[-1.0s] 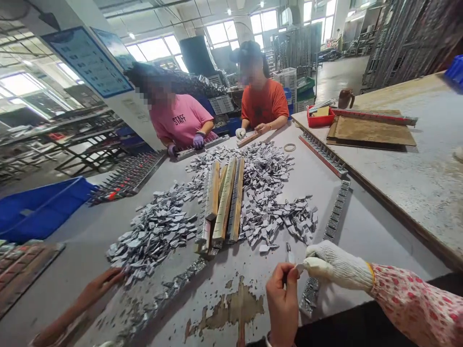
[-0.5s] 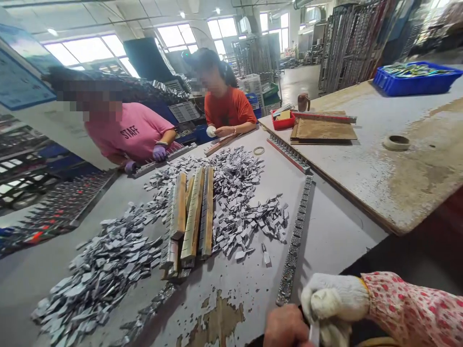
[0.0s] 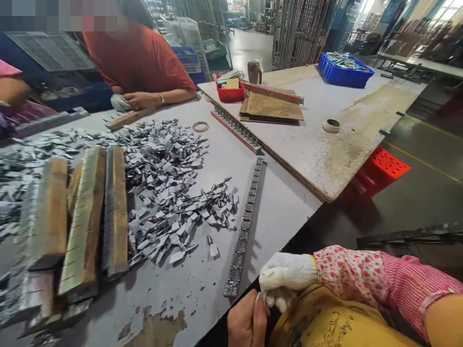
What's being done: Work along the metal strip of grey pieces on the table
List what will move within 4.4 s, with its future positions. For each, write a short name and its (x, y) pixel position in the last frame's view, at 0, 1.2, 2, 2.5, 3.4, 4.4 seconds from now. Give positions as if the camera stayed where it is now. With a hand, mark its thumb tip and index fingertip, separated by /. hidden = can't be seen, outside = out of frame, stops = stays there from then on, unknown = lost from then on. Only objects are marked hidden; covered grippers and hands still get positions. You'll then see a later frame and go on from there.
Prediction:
long slotted metal strip: (246, 222) (243, 238) (241, 240) (241, 232) (242, 237) (239, 242)
small grey piece: (213, 248) (213, 248) (244, 299) (244, 237) hidden hidden
left hand: (257, 297)/(264, 317) (221, 277)/(217, 263) (234, 302)/(243, 323) (239, 274)/(242, 261) (236, 272)/(231, 252) (237, 279)/(238, 299)
right hand: (256, 287)/(270, 303) (237, 227)/(253, 226) (230, 279)/(251, 305) (242, 235)/(252, 250) (237, 224)/(256, 224) (235, 267)/(249, 277)

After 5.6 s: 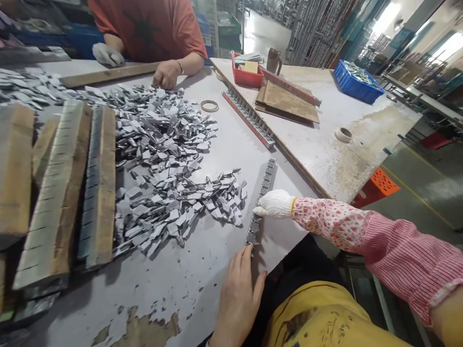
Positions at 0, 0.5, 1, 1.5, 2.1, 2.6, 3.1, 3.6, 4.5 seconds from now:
long slotted metal strip: (253, 230) (249, 251) (263, 263) (263, 263) (253, 238) (251, 235) (252, 238) (248, 254) (259, 260)
small grey piece: hidden (218, 225) (246, 251) (266, 278) (257, 213) (251, 220) hidden hidden hidden
small grey piece: hidden hidden hidden hidden hidden hidden hidden (222, 205) (262, 275)
left hand: (259, 268)/(254, 246) (226, 221)/(216, 222) (244, 263)/(241, 271) (265, 279)/(260, 305) (259, 267)/(253, 243) (257, 267)/(254, 242) (258, 267)/(253, 243) (223, 209)/(224, 208) (259, 276)/(256, 298)
right hand: (252, 210)/(266, 212) (246, 226)/(264, 225) (247, 246)/(253, 252) (267, 269)/(273, 287) (256, 210)/(268, 213) (250, 217)/(262, 219) (252, 214)/(261, 217) (248, 220)/(264, 223) (266, 269)/(271, 279)

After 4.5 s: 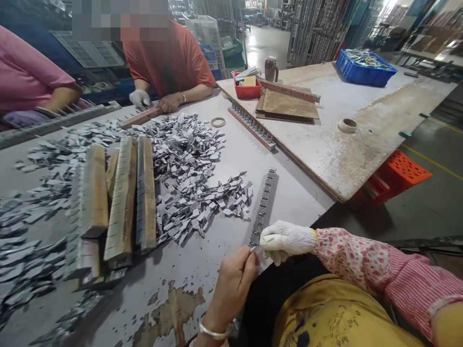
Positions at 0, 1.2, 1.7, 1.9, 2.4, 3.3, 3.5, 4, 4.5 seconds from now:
long slotted metal strip: (254, 241) (252, 229) (261, 236) (269, 233) (269, 233) (258, 221) (257, 223) (253, 241) (255, 255)
small grey piece: (258, 253) (258, 209) hidden hidden hidden hidden hidden hidden hidden
small grey piece: hidden hidden (234, 214) (255, 228) (269, 245) (262, 199) (259, 202) hidden hidden
small grey piece: hidden hidden hidden hidden hidden hidden hidden (231, 214) (245, 261)
left hand: (255, 253)/(254, 271) (256, 239)/(252, 226) (233, 217)/(235, 227) (251, 236)/(254, 240) (266, 244)/(265, 263) (263, 238)/(258, 221) (263, 239)/(258, 221) (232, 214)/(232, 222) (239, 260)/(241, 276)
right hand: (258, 246)/(266, 257) (255, 206)/(269, 209) (266, 190)/(269, 200) (256, 217)/(263, 232) (267, 236)/(274, 250) (259, 195)/(269, 199) (257, 198)/(268, 201) (265, 187)/(275, 197) (244, 244)/(259, 263)

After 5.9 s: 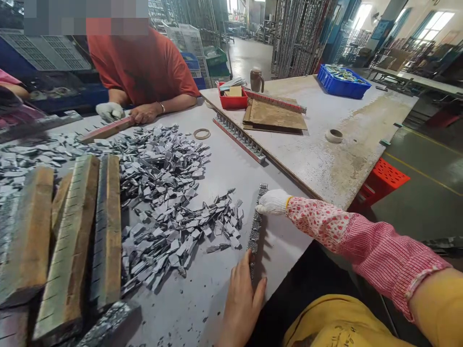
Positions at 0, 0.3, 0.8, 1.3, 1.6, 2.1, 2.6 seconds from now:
long slotted metal strip: (253, 248) (253, 251) (250, 275) (256, 286) (256, 286) (256, 251) (253, 244)
small grey piece: hidden hidden (217, 248) (247, 304) (255, 285) (264, 199) (256, 203)
left hand: (258, 276)/(250, 250) (259, 277)/(250, 251) (221, 249)/(224, 261) (239, 308)/(247, 313) (252, 289)/(255, 310) (259, 270)/(250, 249) (258, 274)/(250, 250)
right hand: (257, 208)/(266, 210) (254, 212)/(262, 211) (264, 204)/(270, 215) (244, 282)/(263, 310) (258, 281)/(268, 288) (263, 196)/(266, 208) (252, 203)/(263, 203)

